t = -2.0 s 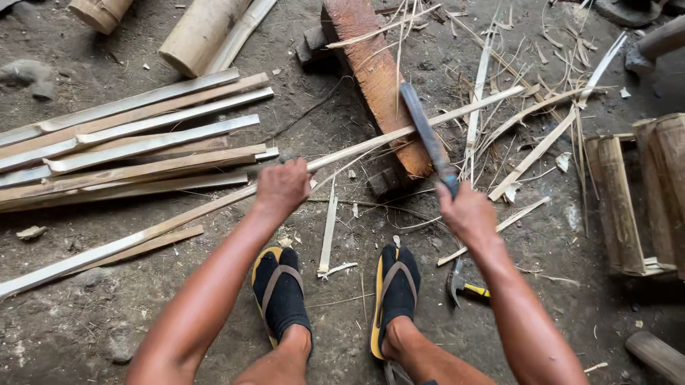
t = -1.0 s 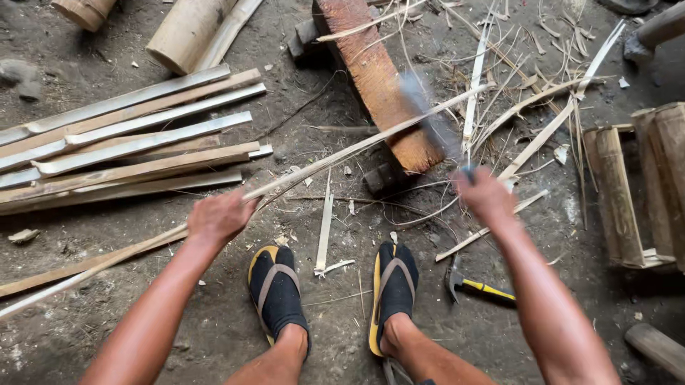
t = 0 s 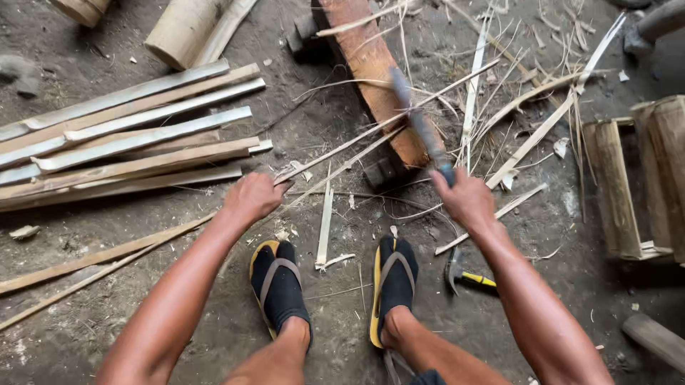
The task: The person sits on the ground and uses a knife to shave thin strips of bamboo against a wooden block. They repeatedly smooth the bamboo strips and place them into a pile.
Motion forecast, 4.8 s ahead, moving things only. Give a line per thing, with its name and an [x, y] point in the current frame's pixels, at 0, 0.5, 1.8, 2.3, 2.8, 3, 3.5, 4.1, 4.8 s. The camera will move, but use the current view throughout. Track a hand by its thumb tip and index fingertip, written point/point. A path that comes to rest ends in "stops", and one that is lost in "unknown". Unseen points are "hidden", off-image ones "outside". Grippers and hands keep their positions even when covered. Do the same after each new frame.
machete knife with dark handle: [423, 128] [439, 123] [396, 145] [363, 159] [342, 190] [474, 119] [465, 123] [437, 133] [439, 200]
long thin bamboo strip: [257, 190] [243, 205] [246, 209] [251, 202] [261, 200] [250, 200] [232, 196] [238, 181] [333, 92]
left hand: [291, 187]/[272, 200] [266, 202]/[246, 214] [253, 213]/[251, 210] [270, 200]/[260, 208] [276, 181]/[273, 187] [243, 195]/[243, 203] [218, 198]/[215, 200] [217, 187]/[215, 192] [285, 192]/[277, 186]
right hand: [421, 187]/[443, 190] [443, 175]/[461, 180] [438, 184]/[454, 183] [403, 204]/[423, 201] [392, 221]/[414, 215] [468, 167]/[486, 182] [463, 170]/[479, 187] [467, 176]/[487, 186] [443, 231]/[433, 238]

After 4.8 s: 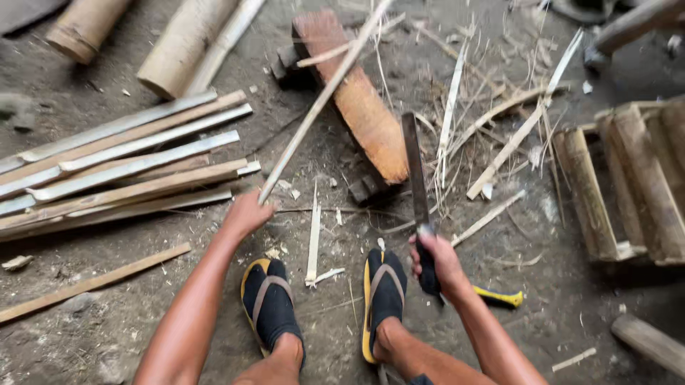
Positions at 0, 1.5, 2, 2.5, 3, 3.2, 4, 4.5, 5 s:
machete knife with dark handle: [418, 203] [384, 280] [350, 278] [362, 258] [407, 247] [433, 233] [428, 217] [431, 220] [445, 268]
long thin bamboo strip: [316, 110] [201, 284] [131, 305] [209, 246] [294, 196] [316, 146] [385, 179] [382, 189] [342, 309]
left hand: [275, 205]/[267, 200] [278, 227]/[289, 303] [247, 231]/[267, 302] [242, 198]/[271, 272] [158, 1]/[264, 141] [322, 69]/[366, 145] [344, 131]/[367, 130] [362, 156]/[396, 122] [400, 269]/[418, 310]
right hand: [424, 233]/[416, 240] [385, 362]/[401, 336] [367, 364]/[377, 334] [365, 301]/[376, 280] [397, 283]/[413, 267] [413, 288]/[426, 271] [419, 264]/[424, 252] [425, 268]/[432, 256] [439, 370]/[452, 343]

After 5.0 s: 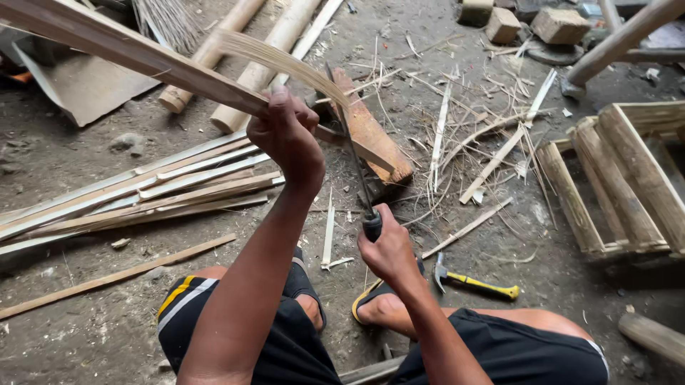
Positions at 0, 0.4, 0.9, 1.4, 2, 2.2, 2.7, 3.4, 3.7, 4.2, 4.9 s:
machete knife with dark handle: [356, 166] [358, 173] [396, 187] [350, 179] [410, 197] [374, 192] [348, 178] [388, 198] [398, 198] [362, 149] [362, 167]
long thin bamboo strip: [257, 105] [247, 104] [244, 105] [246, 101] [218, 106] [230, 106] [216, 105] [239, 101] [242, 88] [305, 77] [269, 81]
left hand: [274, 89]/[295, 124] [262, 86]/[279, 119] [261, 84]/[280, 117] [270, 86]/[280, 117] [231, 85]/[245, 118] [243, 88]/[260, 120] [220, 82]/[239, 108] [245, 76]/[270, 103] [248, 69]/[275, 82] [310, 72]/[324, 92] [269, 57]/[287, 82]
right hand: [360, 235]/[372, 222] [365, 235]/[375, 222] [402, 237]/[409, 227] [368, 236]/[376, 218] [406, 234]/[414, 222] [384, 236]/[391, 222] [376, 231]/[382, 217] [385, 226]/[394, 212] [404, 243]/[413, 232] [373, 224]/[383, 212] [373, 221]/[380, 207]

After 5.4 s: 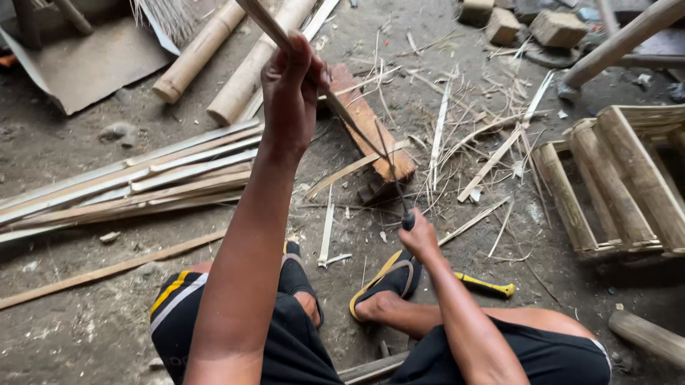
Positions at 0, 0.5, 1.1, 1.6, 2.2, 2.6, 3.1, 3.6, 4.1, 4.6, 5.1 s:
machete knife with dark handle: [394, 176] [378, 138] [398, 178] [392, 185] [255, 186] [216, 204] [206, 180] [220, 168] [208, 159] [256, 138] [366, 158]
long thin bamboo strip: [305, 64] [345, 70] [298, 72] [267, 74] [116, 167] [118, 207] [91, 224] [149, 243] stops
long bamboo strip with white face: [128, 180] [128, 180] [128, 180] [128, 180] [128, 180] [128, 180] [128, 180] [128, 180] [128, 180] [113, 157] [235, 167]
left hand: [298, 42]/[313, 65] [357, 61]/[363, 88] [290, 41]/[304, 69] [265, 60]/[279, 61] [142, 159]/[136, 158] [179, 206]/[176, 204] [153, 207]/[144, 219] [157, 176]/[149, 158] [166, 155]/[167, 150] [143, 152]/[138, 142] [310, 137]/[308, 127]
right hand: [408, 228]/[415, 220] [379, 218]/[388, 208] [395, 221]/[400, 211] [394, 231]/[402, 221] [287, 238]/[294, 225] [248, 238]/[252, 226] [230, 218]/[238, 209] [235, 198]/[242, 189] [210, 188]/[219, 184] [271, 178]/[277, 171] [346, 198]/[355, 196]

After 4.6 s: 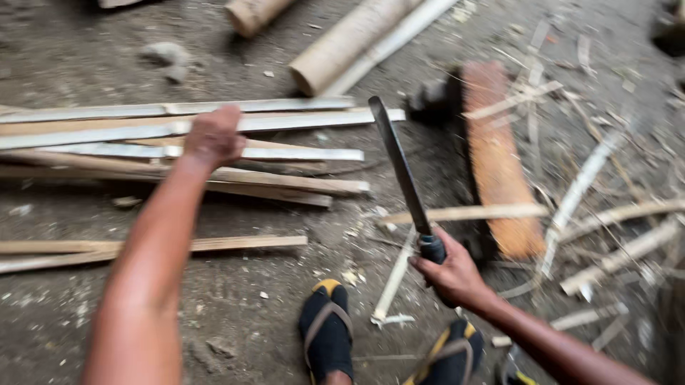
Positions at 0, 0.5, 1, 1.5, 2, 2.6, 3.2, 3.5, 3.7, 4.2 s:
machete knife with dark handle: [409, 187] [552, 274] [605, 268] [581, 258] [547, 266] [626, 282] [558, 270] [560, 263] [576, 274] [584, 288]
long bamboo strip with white face: [203, 126] [356, 204] [409, 184] [409, 184] [409, 184] [409, 184] [409, 184] [409, 184] [409, 184] [420, 184]
flat tan bamboo shaving: [462, 213] [462, 213] [516, 251] [516, 250] [439, 236] [491, 274] hidden hidden hidden hidden
short pale pointed bamboo sliver: [395, 276] [395, 276] [395, 276] [395, 276] [395, 276] [488, 282] [544, 213] [536, 225] [540, 205] [639, 261]
left hand: [244, 138]/[241, 123] [471, 197]/[477, 186] [477, 254]/[478, 251] [482, 259]/[487, 256] [447, 265]/[433, 236] [463, 270]/[470, 268] [500, 222]/[513, 212] [489, 234]/[504, 226] [506, 219]/[517, 212] [425, 195]/[419, 176]
right hand: [413, 261]/[421, 249] [500, 320]/[510, 318] [530, 317]/[543, 316] [527, 312]/[538, 315] [515, 315]/[524, 317] [556, 321]/[568, 319] [522, 306]/[530, 307] [534, 308]/[545, 311] [539, 311]/[548, 312] [535, 322]/[543, 323]

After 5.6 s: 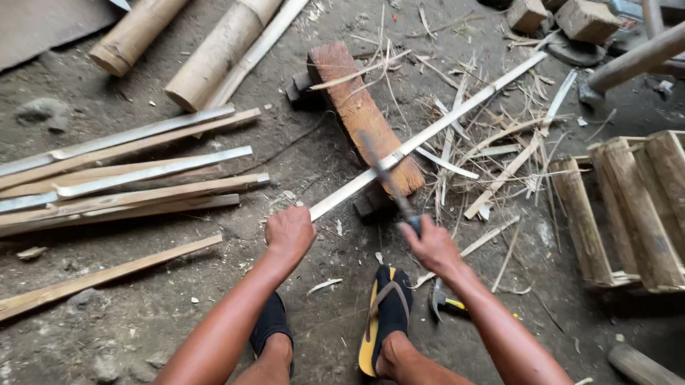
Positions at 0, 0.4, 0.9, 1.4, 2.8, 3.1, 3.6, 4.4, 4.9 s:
machete knife with dark handle: [391, 184] [365, 195] [393, 164] [396, 166] [426, 152] [434, 153] [405, 164] [414, 167] [423, 161]
long bamboo strip with white face: [310, 215] [296, 215] [280, 207] [265, 218] [303, 194] [291, 196] [266, 213] [256, 224] [266, 209]
left hand: [306, 227]/[299, 228] [291, 228]/[285, 228] [274, 217]/[270, 220] [244, 226]/[243, 232] [206, 233]/[191, 240] [297, 205]/[287, 194] [267, 223]/[259, 222] [229, 234]/[221, 234] [253, 217]/[249, 227]
right hand: [404, 228]/[418, 229] [393, 237]/[412, 233] [404, 228]/[422, 221] [410, 229]/[421, 217] [439, 204]/[444, 191] [443, 206]/[449, 197] [419, 223]/[423, 213] [450, 214]/[452, 204] [440, 222]/[445, 209]

